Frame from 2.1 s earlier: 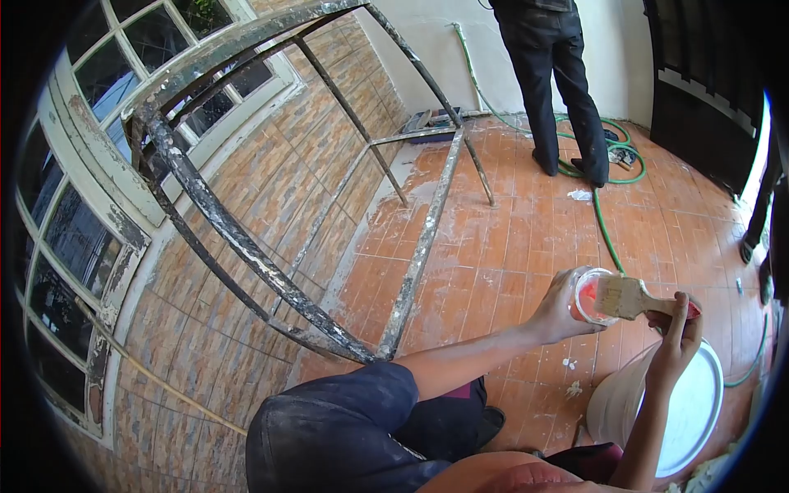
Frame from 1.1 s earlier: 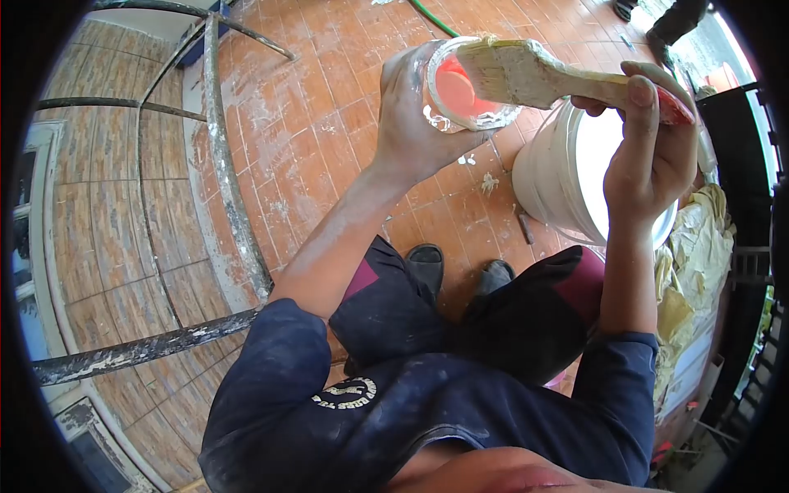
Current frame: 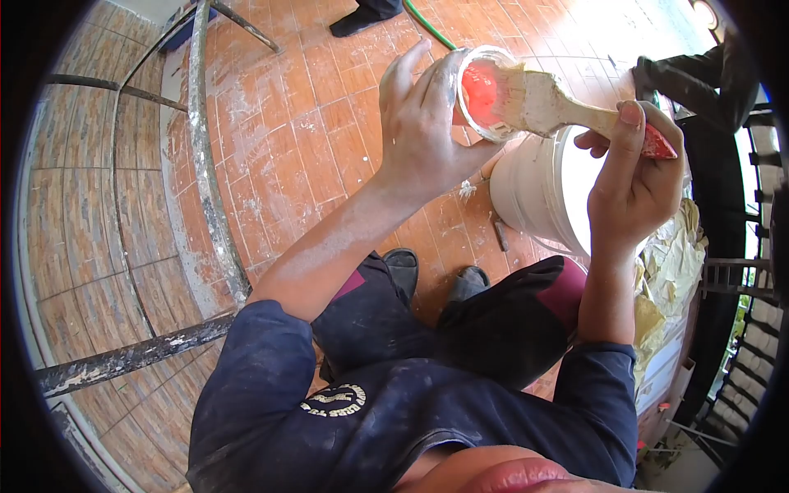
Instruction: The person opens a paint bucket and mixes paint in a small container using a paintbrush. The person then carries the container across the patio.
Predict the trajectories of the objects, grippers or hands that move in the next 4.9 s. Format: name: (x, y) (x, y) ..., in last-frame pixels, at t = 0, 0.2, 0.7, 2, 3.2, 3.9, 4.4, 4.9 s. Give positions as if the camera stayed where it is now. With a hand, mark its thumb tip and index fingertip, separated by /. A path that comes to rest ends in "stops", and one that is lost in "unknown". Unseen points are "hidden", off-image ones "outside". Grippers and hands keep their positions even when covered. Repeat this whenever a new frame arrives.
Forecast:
small red plastic cup with white rim: (486, 94) (481, 89) (471, 93) (493, 99) (487, 97) (496, 113) (494, 104) (494, 100)
paint-crusted brush with red handle tip: (567, 108) (569, 104) (556, 98) (567, 102) (577, 116) (610, 141) (609, 132) (598, 113)
left hand: (505, 135)/(468, 58) (502, 133)/(468, 56) (500, 135)/(464, 58) (513, 139)/(477, 66) (500, 137)/(476, 61) (499, 126)/(495, 64) (503, 133)/(488, 71) (508, 135)/(495, 72)
right hand: (622, 111)/(626, 106) (636, 118)/(639, 106) (622, 125)/(634, 104) (611, 122)/(629, 111) (623, 135)/(640, 122) (636, 120)/(624, 121) (649, 110)/(632, 116) (644, 102)/(628, 99)

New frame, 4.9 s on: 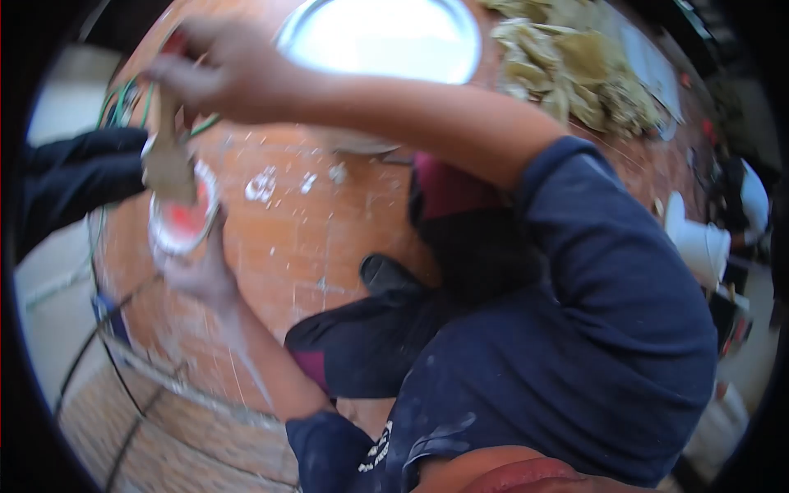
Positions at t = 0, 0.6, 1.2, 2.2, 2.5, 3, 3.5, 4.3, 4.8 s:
small red plastic cup with white rim: (182, 213) (178, 227) (168, 235) (171, 224) (171, 215) (172, 210) stops
paint-crusted brush with red handle tip: (168, 145) (173, 218) (154, 167) (146, 146) (160, 140) stops
left hand: (217, 204)/(161, 203) (213, 218)/(156, 224) (208, 230)/(136, 248) (198, 221)/(131, 234) (202, 212)/(133, 229) (206, 207)/(139, 221) (205, 209)/(141, 221) (205, 207)/(144, 216) unknown
right hand: (149, 87)/(171, 77) (127, 106)/(144, 104) (124, 60)/(138, 71) (160, 33)/(169, 55) (175, 24)/(184, 50) (189, 34)/(196, 55) stops

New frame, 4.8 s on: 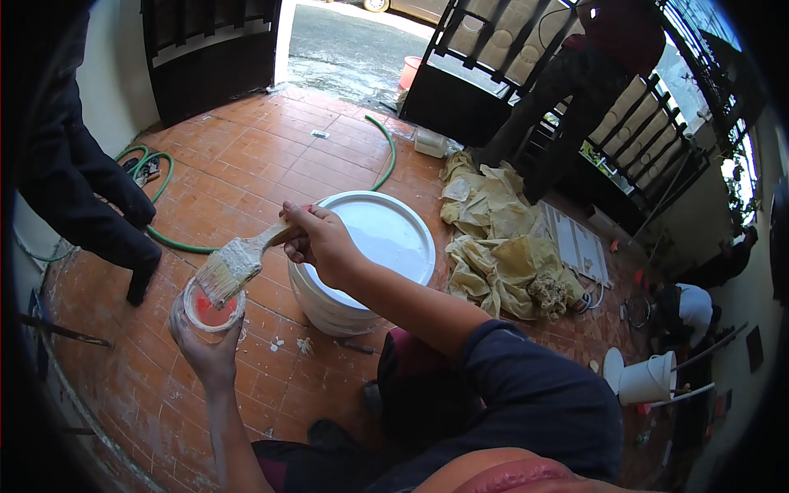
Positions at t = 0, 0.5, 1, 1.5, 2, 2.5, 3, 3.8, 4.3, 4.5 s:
small red plastic cup with white rim: (214, 304) (215, 303) (208, 307) (210, 307) (209, 309) (218, 311) (220, 309) (214, 324) (212, 333) (203, 323)
paint-crusted brush with red handle tip: (243, 258) (243, 258) (252, 256) (252, 248) (252, 251) (248, 261) (252, 256) (282, 227) (276, 228) (245, 244)

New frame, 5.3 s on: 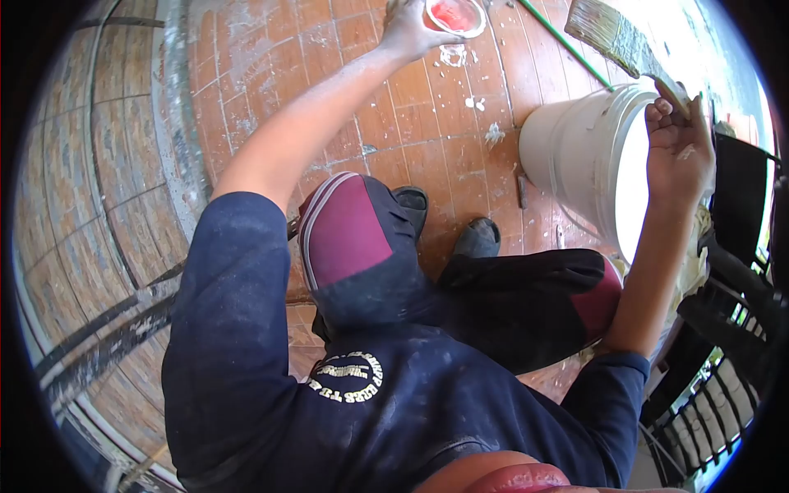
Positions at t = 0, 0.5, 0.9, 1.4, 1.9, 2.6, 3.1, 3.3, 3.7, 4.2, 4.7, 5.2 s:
small red plastic cup with white rim: (454, 15) (450, 62) (475, 50) (475, 30) outside (469, 26) (485, 60) stops
paint-crusted brush with red handle tip: (629, 49) (615, 103) (612, 94) (635, 99) (656, 65) (641, 61) (499, 60) (495, 64) (544, 97) stops
left hand: (468, 35)/outside (462, 82)/(438, 46) (487, 76)/(460, 27) (492, 60)/(459, 5) outside (479, 50)/outside (457, 90)/(432, 47) (403, 150)/(396, 149) (332, 246)/(333, 249) unknown
right hand: (698, 108)/(675, 89) (678, 131)/(657, 111) (681, 119)/(658, 98) (705, 145)/(683, 117) (738, 136)/(722, 109) (702, 114)/(686, 98) (548, 91)/(535, 87) (524, 82)/(513, 85) (527, 202)/(542, 201) outside outside outside

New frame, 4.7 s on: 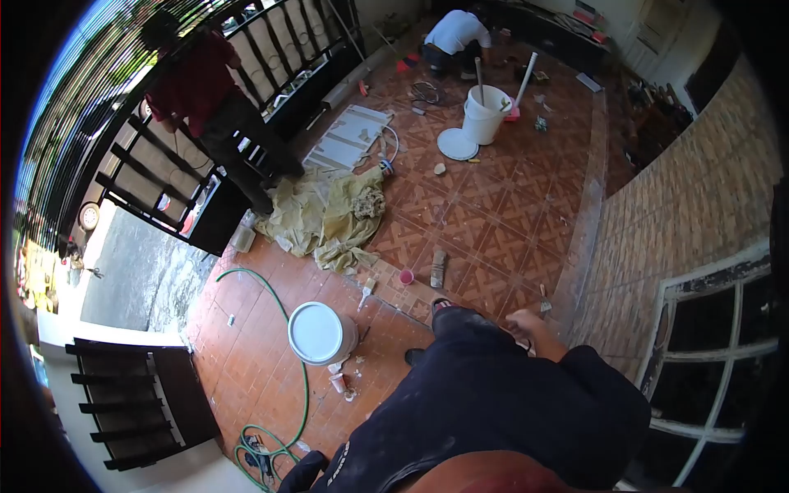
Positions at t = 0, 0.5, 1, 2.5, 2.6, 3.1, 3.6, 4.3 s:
small red plastic cup with white rim: (338, 383) (338, 383) (338, 383) (335, 379) (335, 380) (335, 382) (343, 396) (347, 397)
paint-crusted brush with red handle tip: (335, 367) (335, 367) (335, 367) (335, 367) (335, 367) (335, 369) (337, 380) (344, 397)
left hand: (371, 407)/(370, 409) (338, 380)/(341, 381) (341, 379)/(340, 384) (343, 377)/(333, 384) (341, 377)/(327, 384) (337, 381)/(327, 388) (347, 389)/(343, 400) (368, 391)/(363, 406)
right hand: (507, 318)/(508, 324) (499, 270)/(500, 275) (496, 270)/(498, 276) (364, 362)/(364, 359) (351, 369)/(351, 366) (343, 365)/(343, 361) (345, 376)/(344, 372) (348, 391)/(348, 387)

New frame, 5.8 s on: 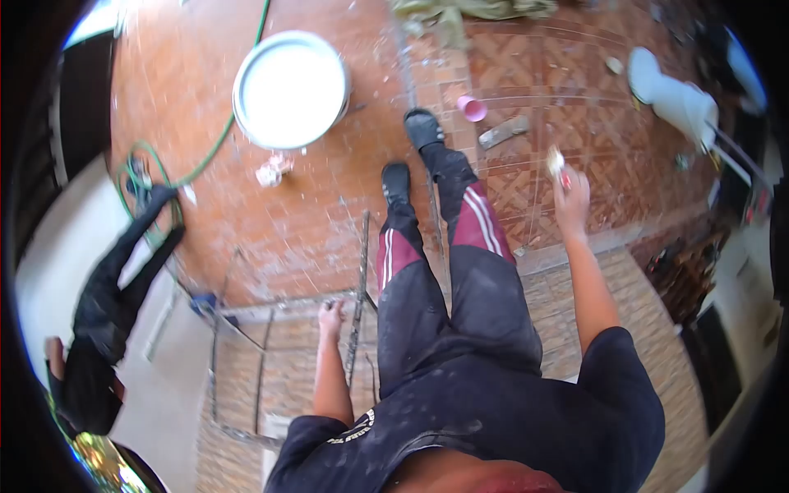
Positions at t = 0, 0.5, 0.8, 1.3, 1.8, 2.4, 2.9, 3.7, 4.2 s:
white paintbrush with pale bristles and red tip: (558, 166) (632, 280) (647, 315) (658, 344) (693, 319) (714, 301) (747, 260) (773, 212) hidden
left hand: (340, 297)/(339, 298) (304, 284)/(301, 281) (488, 250)/(466, 238) (742, 289)/(735, 290) (749, 265)/(746, 260) (724, 223)/(721, 223) (757, 206)/(756, 206) (751, 193)/(752, 194) unknown
right hand: (557, 180)/(564, 170) (537, 363)/(537, 367) (524, 367)/(531, 364) (650, 339)/(643, 340) (628, 322)/(621, 324) (707, 301)/(702, 302) (722, 269)/(717, 271) (770, 210)/(768, 212) unknown

